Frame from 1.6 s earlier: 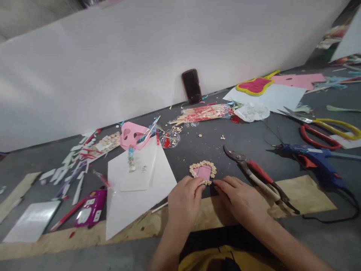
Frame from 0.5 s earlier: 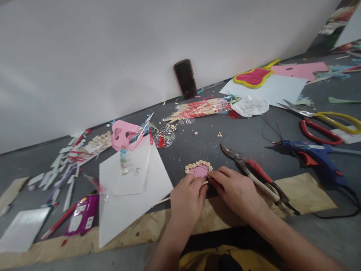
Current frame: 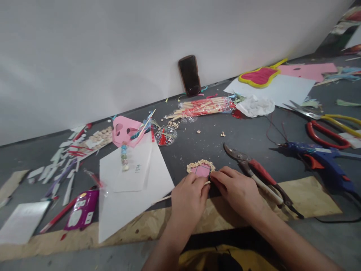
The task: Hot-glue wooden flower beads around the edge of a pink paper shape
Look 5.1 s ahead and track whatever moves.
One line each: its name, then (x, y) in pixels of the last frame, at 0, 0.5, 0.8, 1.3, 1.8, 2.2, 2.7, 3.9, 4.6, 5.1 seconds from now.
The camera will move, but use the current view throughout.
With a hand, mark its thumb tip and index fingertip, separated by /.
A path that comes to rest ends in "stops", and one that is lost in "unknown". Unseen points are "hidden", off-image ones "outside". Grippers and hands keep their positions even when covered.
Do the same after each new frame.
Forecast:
thin wooden stick: (170, 197) (168, 198) (161, 210) (158, 211) (155, 184) (145, 175) (144, 176) (152, 179) stops
red and cream pruning shears: (252, 168) (252, 168) (252, 168) (249, 163) (254, 141) (231, 113) (238, 124) stops
small wooden flower bead: (199, 132) (199, 132) (199, 132) (199, 132) (199, 132) (199, 132) (198, 131) (212, 181) (211, 180) (215, 157)
left hand: (206, 184)/(207, 183) (205, 185)/(206, 180) (197, 183)/(199, 172) (197, 176)/(202, 174) (193, 159)/(198, 159) (181, 150)/(185, 149) (174, 153)/(178, 151) (184, 159)/(186, 159) stops
right hand: (217, 179)/(211, 178) (218, 178)/(210, 174) (233, 177)/(225, 173) (248, 171)/(248, 158) (256, 147)/(256, 138) (228, 124)/(226, 120) (198, 133)/(198, 128) (213, 181)/(214, 183) (214, 181)/(212, 181) (216, 160)/(215, 161)

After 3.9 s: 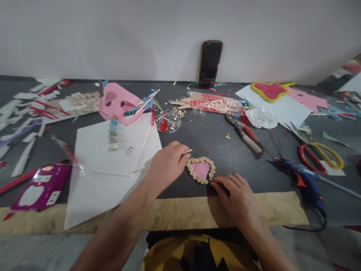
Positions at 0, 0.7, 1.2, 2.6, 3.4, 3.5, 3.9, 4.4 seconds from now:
thin wooden stick: (148, 166) (149, 166) (149, 166) (189, 158) (183, 178) (188, 178) (231, 196) (217, 191)
blue hot glue gun: (302, 176) (302, 176) (302, 176) (301, 174) (299, 169) (297, 170) (292, 173) (299, 161)
small wooden flower bead: (211, 181) (210, 179) (221, 158) (206, 131) stops
left hand: (187, 153)/(189, 153) (187, 153)/(189, 154) (187, 152)/(189, 152) (189, 163)/(190, 158) (185, 182)/(186, 174) (189, 183)/(189, 175) (234, 201)/(226, 191) (224, 196)/(214, 187)
right hand: (213, 181)/(212, 183) (214, 181)/(211, 181) (223, 161)/(219, 162) (318, 182)/(310, 171) (294, 174)/(304, 168) unknown

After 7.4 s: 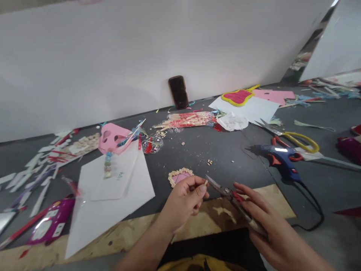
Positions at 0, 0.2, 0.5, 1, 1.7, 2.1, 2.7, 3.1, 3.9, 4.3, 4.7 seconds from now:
thin wooden stick: (205, 184) (206, 185) (208, 185) (205, 189) (204, 191) (202, 194) (203, 201) (192, 201) (166, 201) (169, 204) (169, 201)
red and cream pruning shears: (234, 199) (236, 200) (238, 202) (242, 205) (235, 207) (233, 210) (234, 213) (231, 192) (233, 181) (225, 181) (224, 182)
left hand: (210, 183)/(207, 187) (213, 184)/(209, 188) (213, 185)/(210, 190) (210, 190)/(207, 193) (209, 193)/(205, 198) (208, 194)/(204, 199) (210, 200)/(207, 208) (213, 179)/(209, 185) (205, 162)/(200, 167) (209, 164)/(202, 171) (212, 166)/(203, 173)
right hand: (254, 224)/(233, 201) (258, 226)/(236, 199) (257, 226)/(235, 199) (255, 224)/(236, 208) (253, 234)/(235, 215) (251, 240)/(234, 220) (245, 235)/(235, 211) (235, 209)/(226, 183) (233, 193)/(223, 168) (228, 197)/(220, 171) (231, 196)/(219, 172)

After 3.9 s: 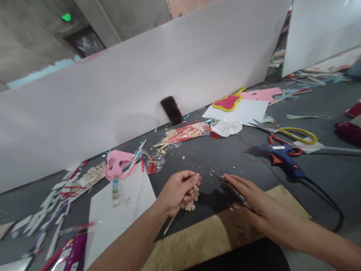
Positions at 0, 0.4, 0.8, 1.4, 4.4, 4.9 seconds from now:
thin wooden stick: (171, 222) (175, 224) (174, 221) (166, 214) (152, 181) (152, 181)
red and cream pruning shears: (232, 189) (226, 190) (226, 191) (231, 189) (242, 122) (242, 122)
left hand: (202, 175)/(200, 179) (206, 176)/(202, 184) (210, 177)/(204, 185) (203, 173)/(199, 180) (176, 136)/(179, 136) (152, 126)/(156, 124)
right hand: (236, 202)/(223, 176) (234, 206)/(221, 180) (236, 205)/(221, 181) (242, 197)/(226, 179) unknown

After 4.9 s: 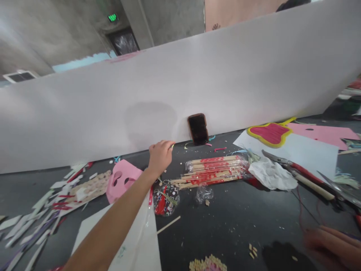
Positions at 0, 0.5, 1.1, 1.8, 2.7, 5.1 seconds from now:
left hand: (173, 148)/(177, 145) (196, 178)/(200, 179) (217, 220)/(222, 219) (246, 256)/(250, 248) (250, 265)/(248, 258) outside

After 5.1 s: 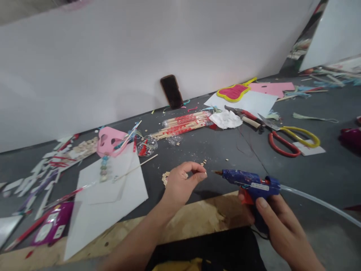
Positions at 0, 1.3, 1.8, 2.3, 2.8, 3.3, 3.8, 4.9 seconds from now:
blue hot glue gun: (254, 185) (255, 178) (250, 181) (234, 185) (231, 184) (232, 185) (231, 186) (253, 151)
tiny cut wooden piece: hidden (202, 163) (198, 163) (194, 174) (192, 174) (193, 174) (192, 174) (193, 183)
left hand: (203, 172)/(203, 172) (201, 161)/(202, 165) (197, 162)/(198, 162) (195, 176)/(195, 171) (194, 175)/(192, 173) (194, 176)/(193, 174) (192, 174)/(191, 173) (189, 182)/(192, 183)
right hand: (256, 196)/(244, 192) (252, 189)/(247, 182) (249, 191)/(243, 188) (235, 196)/(228, 192) (233, 196)/(225, 194) (232, 197)/(226, 193) (233, 198)/(226, 197) (225, 159)/(223, 163)

